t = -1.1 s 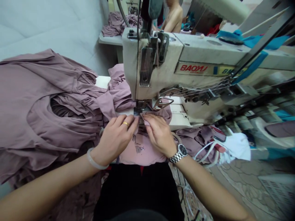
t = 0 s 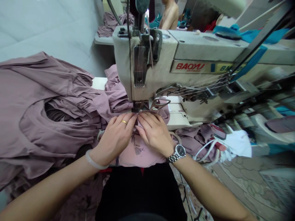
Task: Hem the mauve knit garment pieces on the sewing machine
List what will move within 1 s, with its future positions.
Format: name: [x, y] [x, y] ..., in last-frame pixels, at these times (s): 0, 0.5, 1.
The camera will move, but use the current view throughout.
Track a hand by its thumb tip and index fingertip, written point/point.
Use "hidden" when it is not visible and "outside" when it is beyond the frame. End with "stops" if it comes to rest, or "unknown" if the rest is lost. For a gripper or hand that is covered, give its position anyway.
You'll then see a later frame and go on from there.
left hand: [131, 128]/[136, 116] [132, 128]/[136, 122] [136, 127]/[136, 116]
right hand: [138, 127]/[136, 117] [141, 127]/[136, 122] [142, 121]/[136, 115]

